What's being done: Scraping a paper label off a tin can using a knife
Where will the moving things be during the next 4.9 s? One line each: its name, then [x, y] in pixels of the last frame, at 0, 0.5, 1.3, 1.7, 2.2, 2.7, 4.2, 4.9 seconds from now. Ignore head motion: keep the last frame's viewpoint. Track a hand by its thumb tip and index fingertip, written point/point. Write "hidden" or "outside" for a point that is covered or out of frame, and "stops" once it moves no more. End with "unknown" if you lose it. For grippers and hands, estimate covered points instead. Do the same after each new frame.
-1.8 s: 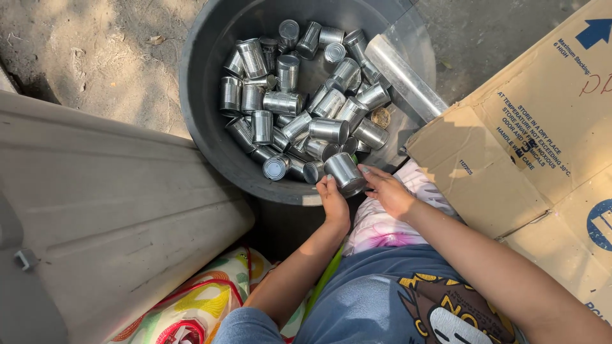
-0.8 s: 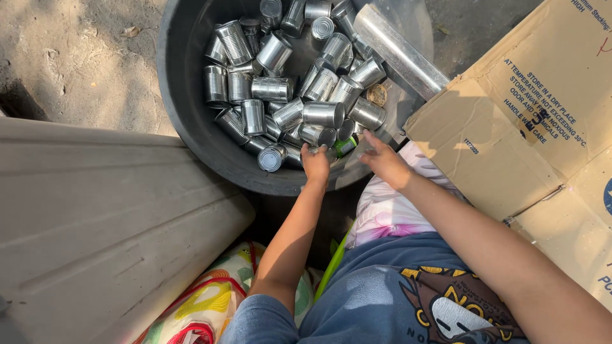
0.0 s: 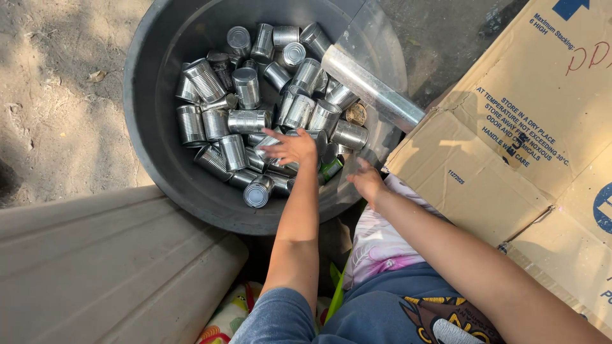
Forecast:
ribbed silver tin can: hidden hidden [350, 130] outside outside outside outside outside
left hand: [297, 130]/[262, 130] [326, 97]/[307, 78] [356, 189]/[331, 164] outside outside outside outside outside
right hand: [346, 177]/[357, 161] [350, 188]/[354, 170] [401, 168]/[400, 108] outside outside outside outside outside

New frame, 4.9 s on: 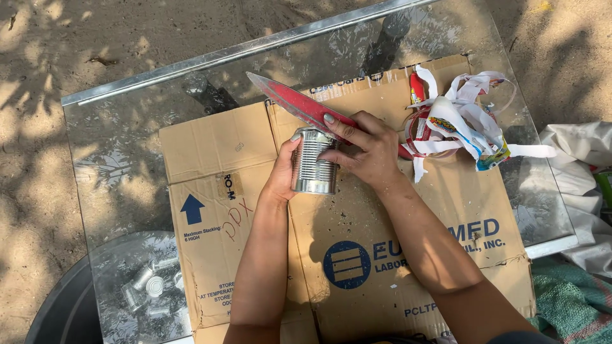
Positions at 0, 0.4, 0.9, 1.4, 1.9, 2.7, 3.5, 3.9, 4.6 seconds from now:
left hand: [296, 133]/[314, 137] [299, 137]/[315, 136] [299, 139]/[309, 133] [299, 138]/[308, 132] [298, 136]/[310, 137] [299, 138]/[305, 141] [297, 140]/[305, 133] [295, 139]/[306, 131] [293, 139]/[303, 127]

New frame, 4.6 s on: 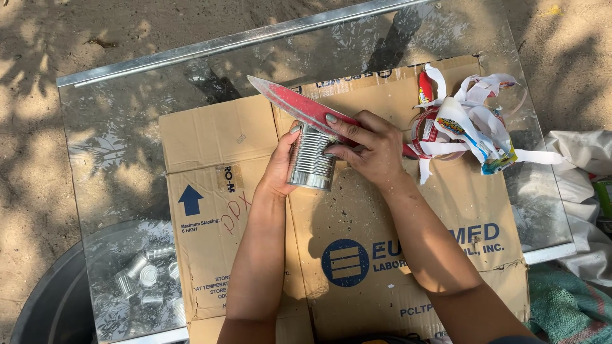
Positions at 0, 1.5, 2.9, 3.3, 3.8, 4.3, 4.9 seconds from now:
ribbed silver tin can: [313, 158] [316, 161] [319, 165] [317, 161] [322, 153] [328, 155] [331, 161]
red kitchen knife: [323, 117] [325, 122] [332, 130] [332, 122] [369, 122] [369, 122] [365, 119]
left hand: [299, 131]/[308, 119] [305, 131]/[314, 117] [306, 136]/[316, 128] [298, 133]/[316, 132] [313, 152]/[315, 113] [316, 160]/[320, 118] [315, 149]/[323, 123]
right hand: [326, 151]/[329, 119] [330, 153]/[330, 124] [333, 157]/[332, 130] [337, 149]/[338, 121] [334, 149]/[346, 101] [346, 139]/[341, 113] [371, 112]/[369, 108]

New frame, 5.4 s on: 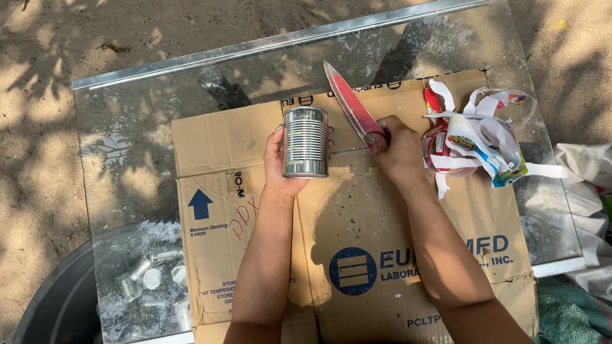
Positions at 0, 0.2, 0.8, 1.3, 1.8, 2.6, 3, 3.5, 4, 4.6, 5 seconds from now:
ribbed silver tin can: [306, 142] [309, 143] [335, 155] [327, 166] [325, 168] [321, 167] [316, 167] stops
red kitchen knife: [368, 128] [373, 129] [367, 115] [338, 129] [337, 131] [335, 130] stops
left hand: [282, 122]/[306, 116] [285, 119]/[310, 115] [315, 143]/[323, 123] [317, 141]/[325, 125] [316, 142]/[324, 127] [309, 139]/[324, 144] [307, 134]/[321, 143] [306, 135]/[319, 142] [305, 131]/[320, 142] [305, 139]/[319, 141] [304, 141]/[318, 139]
right hand: [374, 139]/[376, 130] [375, 133]/[377, 134] [376, 133]/[372, 101] [331, 191]/[335, 131] [329, 188]/[334, 136] [321, 182]/[330, 135] [320, 177]/[327, 139] [320, 179]/[329, 135] [321, 171]/[328, 134] [325, 178]/[327, 131] [323, 185]/[328, 132]

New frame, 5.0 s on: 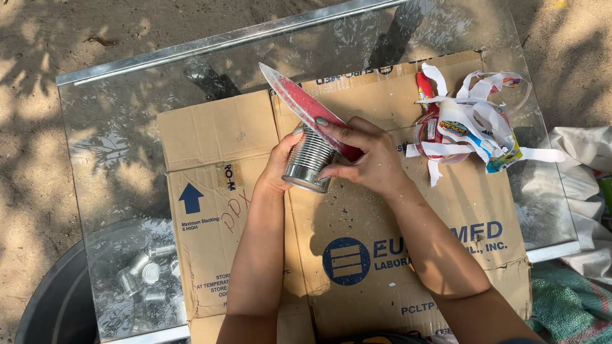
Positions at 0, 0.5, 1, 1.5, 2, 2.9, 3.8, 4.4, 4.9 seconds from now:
red kitchen knife: [322, 121] [320, 134] [323, 124] [325, 129] [317, 132] [325, 126] [320, 121] [320, 126] [327, 103]
left hand: [298, 133]/[312, 131] [295, 142]/[306, 133] [305, 140]/[314, 118] [303, 140]/[313, 125] [301, 140]/[312, 129] [303, 135]/[314, 121] [301, 133]/[311, 116] [304, 135]/[317, 119] [295, 126]/[308, 115]
right hand: [316, 179]/[320, 125] [316, 172]/[315, 142] [317, 179]/[322, 132] [317, 166]/[317, 135] [314, 164]/[312, 140] [313, 170]/[317, 130] [316, 179]/[314, 121] [315, 166]/[311, 131] [333, 129]/[328, 110]

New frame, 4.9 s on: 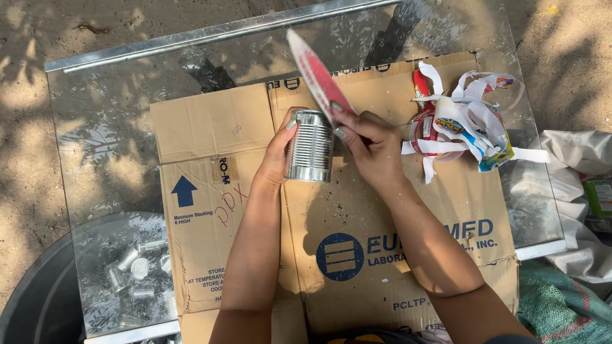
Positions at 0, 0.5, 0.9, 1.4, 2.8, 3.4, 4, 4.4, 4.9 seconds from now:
ribbed silver tin can: [310, 146] [310, 146] [314, 146] [316, 154] [313, 165] [311, 167] [314, 170] stops
red kitchen knife: [331, 100] [368, 120] [366, 123] [365, 116] [328, 127] [327, 133] [328, 131] [331, 131] [336, 132]
left hand: [296, 124]/[309, 113] [300, 140]/[306, 106] [300, 143]/[308, 104] [301, 139]/[317, 111] [303, 130]/[317, 120] [306, 134]/[314, 130] [311, 137]/[323, 129] stops
right hand: [336, 127]/[332, 107] [319, 144]/[337, 97] [338, 134]/[331, 108] [366, 128]/[379, 108] [316, 179]/[323, 134] [317, 174]/[321, 141] [318, 185]/[325, 140] [320, 182]/[327, 140] [328, 165]/[327, 140]

